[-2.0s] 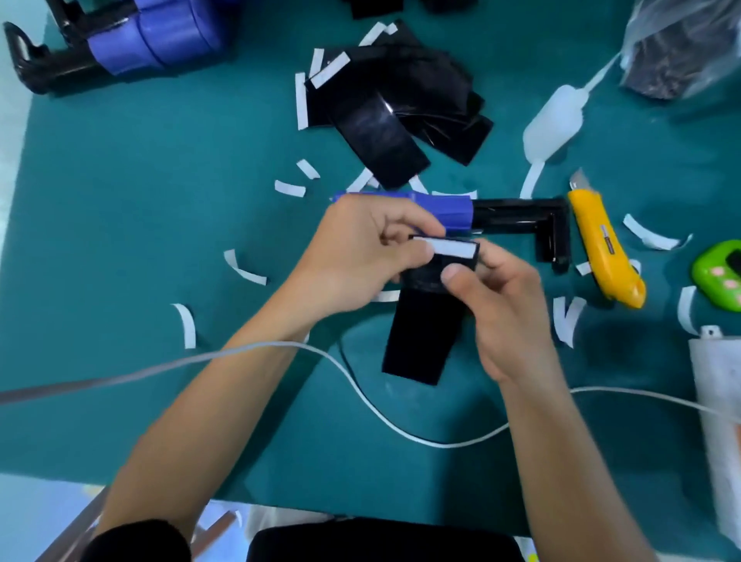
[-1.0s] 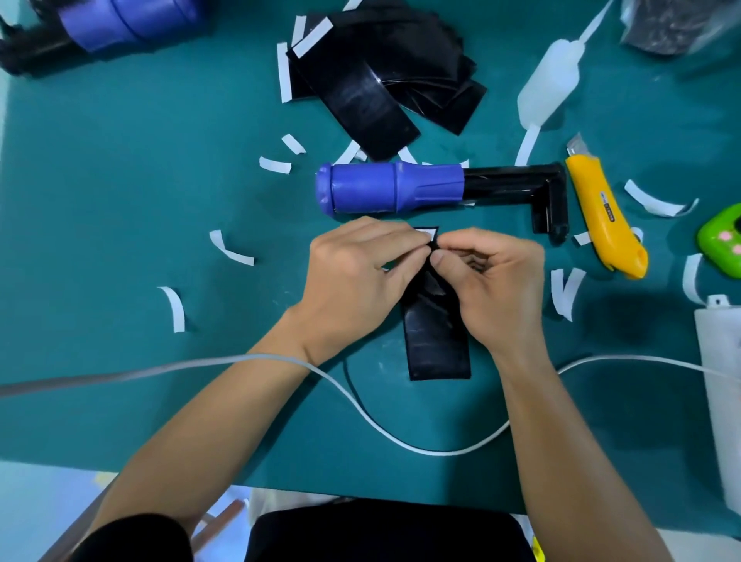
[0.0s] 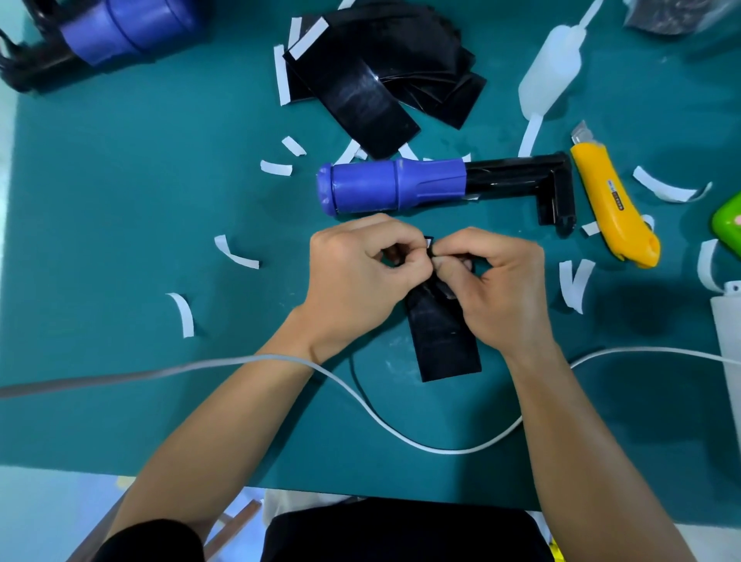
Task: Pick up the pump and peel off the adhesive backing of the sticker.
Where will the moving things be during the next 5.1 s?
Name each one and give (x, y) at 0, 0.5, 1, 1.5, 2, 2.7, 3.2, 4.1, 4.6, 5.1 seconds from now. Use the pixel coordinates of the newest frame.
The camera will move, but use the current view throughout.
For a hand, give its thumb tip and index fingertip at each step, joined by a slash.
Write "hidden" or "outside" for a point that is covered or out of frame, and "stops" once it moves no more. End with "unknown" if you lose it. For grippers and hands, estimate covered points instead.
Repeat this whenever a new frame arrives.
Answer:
black ProTaper sticker: (440, 315) (436, 304) (432, 307) (431, 303) (435, 297) (432, 303) (425, 288) (433, 305) stops
white adhesive backing strip: (427, 242) (431, 232) (419, 234) (420, 232) (420, 229) (419, 239) (438, 219) (442, 222) (440, 219) (437, 219)
left hand: (409, 250)/(414, 253) (427, 234)/(433, 228) (413, 240)/(419, 245) (407, 237)/(416, 245) (408, 232)/(417, 240) (435, 240)/(430, 185) (423, 242)/(409, 240) (422, 247)/(439, 222) (415, 246)/(431, 222) (412, 246)/(425, 235)
right hand: (435, 258)/(427, 258) (436, 248)/(433, 247) (428, 249)/(426, 248) (429, 249)/(434, 239) (434, 246)/(441, 239) (444, 233)/(443, 243) (450, 230)/(443, 232) (452, 231)/(446, 256) (443, 235)/(437, 228) (446, 237)/(436, 238)

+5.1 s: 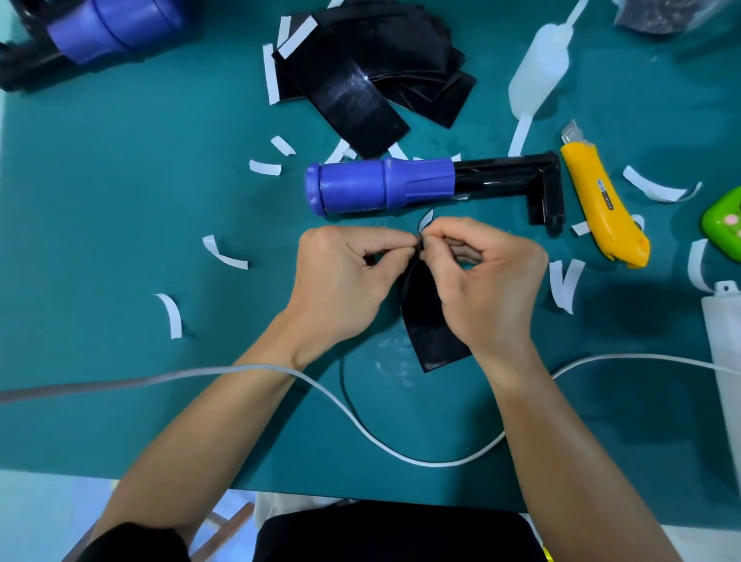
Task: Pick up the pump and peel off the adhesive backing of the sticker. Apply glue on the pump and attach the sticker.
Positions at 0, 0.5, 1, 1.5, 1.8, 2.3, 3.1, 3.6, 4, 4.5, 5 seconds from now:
blue and black pump: (438, 180) (438, 180) (438, 180) (438, 180) (438, 180) (440, 180) (440, 167) (440, 161) (396, 170) (366, 180) (366, 179)
black ProTaper sticker: (426, 304) (430, 301) (433, 300) (414, 292) (393, 312) stops
translucent glue bottle: (540, 71) (540, 71) (540, 71) (540, 71) (540, 71) (538, 66) (462, 168) (490, 88) (434, 87) (392, 105) (390, 106)
white adhesive backing strip: (426, 219) (427, 217) (429, 220) (478, 230) (535, 239) (560, 237) stops
left hand: (401, 247)/(414, 236) (403, 247)/(415, 237) (409, 246)/(428, 233) (379, 238)/(388, 244) (356, 257)/(348, 265) (328, 221)/(322, 153) (316, 174)/(323, 171) (331, 191)/(319, 152) (339, 206)/(325, 155) stops
right hand: (435, 238)/(424, 239) (427, 237)/(422, 233) (434, 239)/(427, 237) (513, 233)/(503, 232) (577, 233)/(548, 220) (520, 84)/(546, 47) (457, 191)/(458, 152) (480, 109)/(456, 121) (369, 101)/(398, 113) (338, 119)/(371, 133) (338, 117)/(371, 134)

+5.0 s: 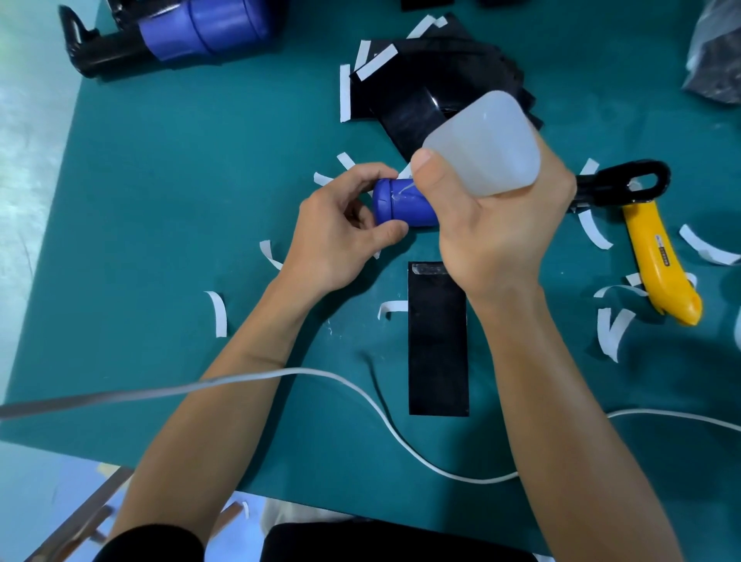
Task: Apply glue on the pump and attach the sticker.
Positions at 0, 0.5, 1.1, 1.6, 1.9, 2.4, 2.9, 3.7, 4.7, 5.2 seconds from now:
blue and black pump: (426, 205) (427, 204) (447, 203) (469, 198) (423, 206) (468, 198) (509, 196) stops
black ProTaper sticker: (438, 338) (438, 338) (438, 338) (438, 338) (438, 338) (438, 338) (438, 338) (430, 330) (425, 264) (423, 266)
translucent glue bottle: (484, 147) (488, 153) (519, 156) (554, 153) (493, 144) (547, 151) (584, 221) (576, 259) stops
left hand: (398, 227)/(390, 180) (399, 227)/(395, 179) (401, 225)/(395, 180) (402, 225)/(396, 178) (398, 226)/(392, 175) (401, 225)/(395, 181) (398, 225)/(396, 174) (391, 210)/(388, 162) (382, 221)/(395, 177) (373, 218)/(394, 178)
right hand: (431, 151)/(455, 169) (435, 154)/(456, 169) (460, 158)/(486, 178) (489, 152)/(512, 178) (430, 151)/(456, 166) (486, 146)/(515, 161) (579, 242)/(591, 225) (418, 313)/(453, 324) (446, 244)/(444, 254) (443, 237)/(432, 246)

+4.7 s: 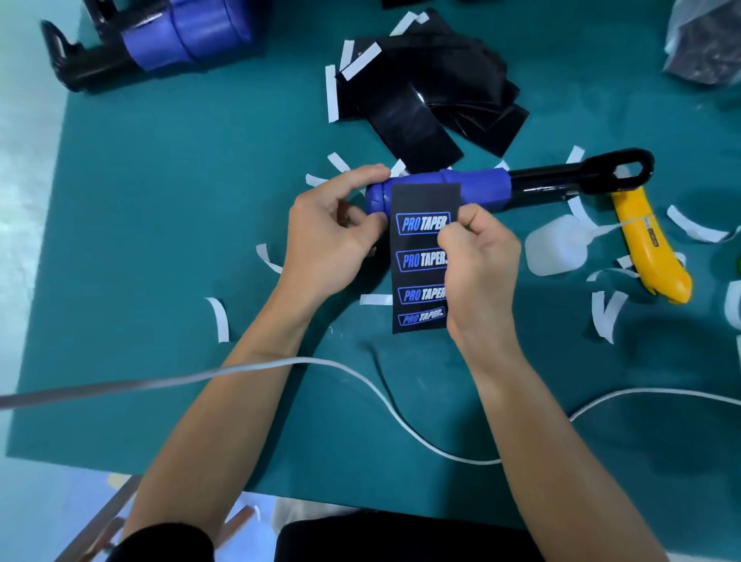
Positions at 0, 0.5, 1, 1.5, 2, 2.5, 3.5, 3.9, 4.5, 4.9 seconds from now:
blue and black pump: (504, 188) (503, 188) (506, 188) (481, 191) (456, 189) (464, 193) (461, 155) (433, 140) (425, 247) (471, 262)
black ProTaper sticker: (421, 258) (419, 261) (423, 262) (423, 263) (421, 265) (421, 266) (388, 210) (369, 150) (344, 154) (410, 193)
left hand: (376, 218)/(387, 174) (368, 216)/(386, 175) (388, 188)/(393, 171) (392, 186)/(395, 172) (402, 185)/(391, 182) (394, 185)/(393, 180) (376, 210)/(326, 124) (336, 166)/(266, 92) (323, 163)/(326, 139) (391, 188)/(382, 187)
right hand: (441, 238)/(439, 247) (437, 231)/(427, 240) (439, 229)/(438, 248) (454, 187)/(470, 165) (445, 176)/(432, 152) (441, 180)/(444, 151) (503, 190)/(460, 136) (461, 170)/(421, 117) (380, 255)/(393, 270) (444, 241)/(445, 268)

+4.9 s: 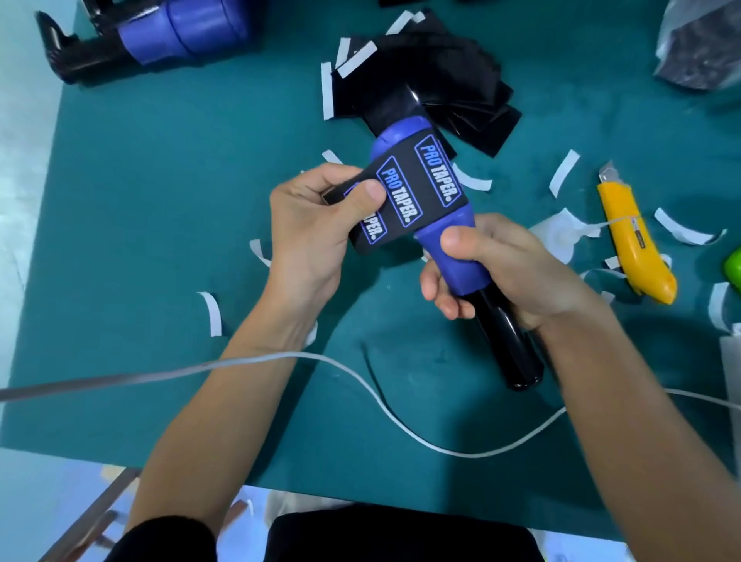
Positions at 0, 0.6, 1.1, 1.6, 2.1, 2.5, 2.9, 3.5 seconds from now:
blue and black pump: (460, 261) (438, 265) (467, 214) (424, 259) (426, 255) (428, 253) (433, 255) (422, 255)
black ProTaper sticker: (399, 191) (422, 171) (502, 218) (465, 250) (474, 247) (474, 244) (474, 244) (474, 250)
left hand: (382, 186)/(374, 186) (398, 165)/(438, 220) (501, 250)/(507, 179) (455, 275)/(452, 221) (461, 279)/(454, 212) (468, 267)/(452, 218) (465, 264)/(453, 225) (451, 263)/(448, 229)
right hand: (433, 239)/(434, 266) (428, 219)/(400, 273) (475, 273)/(487, 298) (488, 278)/(488, 276) (488, 266)/(487, 271) (489, 260)/(490, 267) (483, 259)/(494, 260) (492, 263)/(501, 225)

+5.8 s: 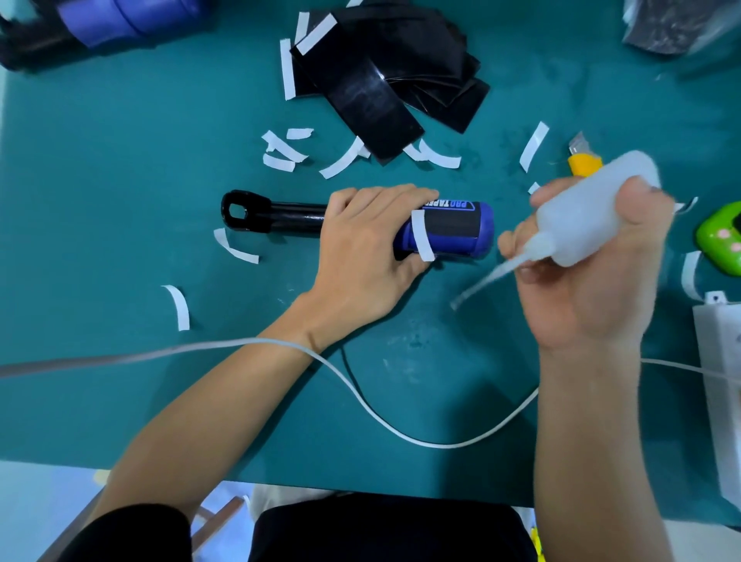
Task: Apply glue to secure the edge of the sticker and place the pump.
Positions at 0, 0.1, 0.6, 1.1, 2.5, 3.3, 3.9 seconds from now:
black ProTaper sticker: (452, 220) (452, 220) (436, 220) (445, 218) stops
translucent glue bottle: (594, 210) (573, 225) (517, 214) (603, 193) (544, 233) (535, 236) (548, 237)
white paper scrap: (421, 235) (421, 235) (417, 298) (403, 328) stops
right hand: (608, 186)/(557, 192) (574, 212)/(532, 228) (500, 179)/(469, 251) (611, 168)/(558, 183) (494, 202)/(497, 217) (482, 205)/(490, 220) (490, 207)/(505, 217)

